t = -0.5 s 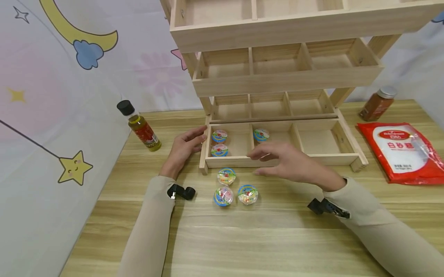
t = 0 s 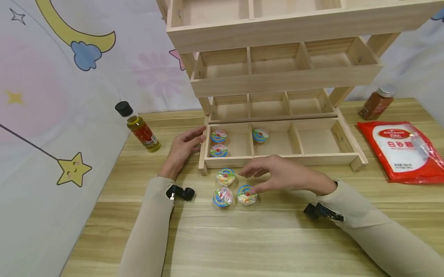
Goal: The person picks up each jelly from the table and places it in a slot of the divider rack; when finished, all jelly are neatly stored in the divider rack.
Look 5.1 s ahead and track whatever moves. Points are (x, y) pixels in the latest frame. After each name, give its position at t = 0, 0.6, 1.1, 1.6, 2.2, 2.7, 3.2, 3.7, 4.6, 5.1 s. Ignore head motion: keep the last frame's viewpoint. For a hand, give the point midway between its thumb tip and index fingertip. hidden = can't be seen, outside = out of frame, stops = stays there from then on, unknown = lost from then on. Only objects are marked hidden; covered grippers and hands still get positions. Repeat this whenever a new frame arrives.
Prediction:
yellow jelly cup: (247, 195) (247, 195) (247, 195) (247, 188) (250, 174) (256, 162) (261, 152) (264, 146) stops
right hand: (240, 184) (242, 195) (242, 196) (242, 189) (245, 175) (251, 163) (255, 153) (258, 146) stops

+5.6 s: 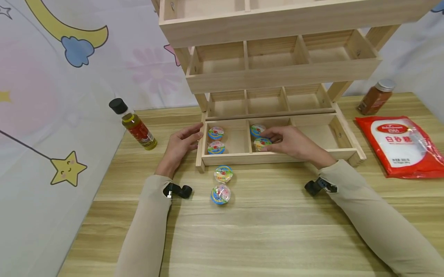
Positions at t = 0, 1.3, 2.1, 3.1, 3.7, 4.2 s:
right hand: (258, 144) (260, 136) (239, 152) (220, 170) (219, 175) (219, 175)

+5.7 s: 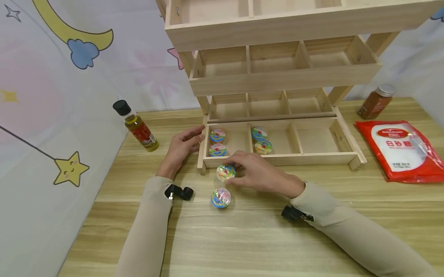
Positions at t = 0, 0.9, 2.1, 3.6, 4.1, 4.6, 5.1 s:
yellow jelly cup: (225, 172) (261, 138) (295, 120) (305, 128) stops
right hand: (222, 173) (256, 141) (289, 120) (299, 127) stops

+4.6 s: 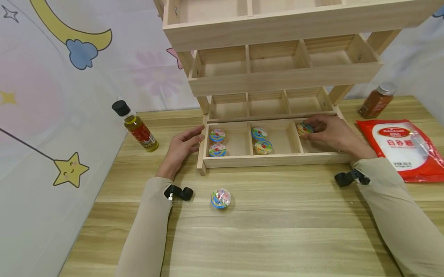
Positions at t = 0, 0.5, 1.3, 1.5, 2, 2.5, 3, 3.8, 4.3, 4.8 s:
pink jelly cup: (221, 199) (221, 199) (221, 199) (221, 199) (221, 199) (221, 199) (220, 199) (220, 200) (221, 198) (226, 190)
right hand: (298, 130) (299, 128) (285, 127) (272, 134) (236, 165) (218, 191) (217, 198) (216, 200) (217, 199) (221, 192)

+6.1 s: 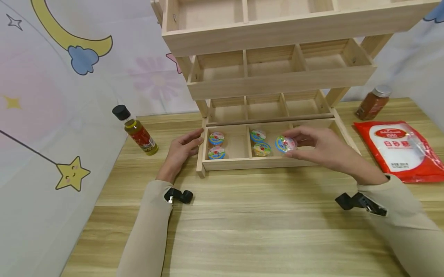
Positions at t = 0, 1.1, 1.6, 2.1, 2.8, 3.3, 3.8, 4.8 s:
pink jelly cup: (286, 144) (310, 136) (312, 135) (312, 137) (309, 142) (307, 144) stops
right hand: (279, 146) (302, 136) (305, 135) (305, 136) (304, 141) (301, 143) (300, 144) (305, 142)

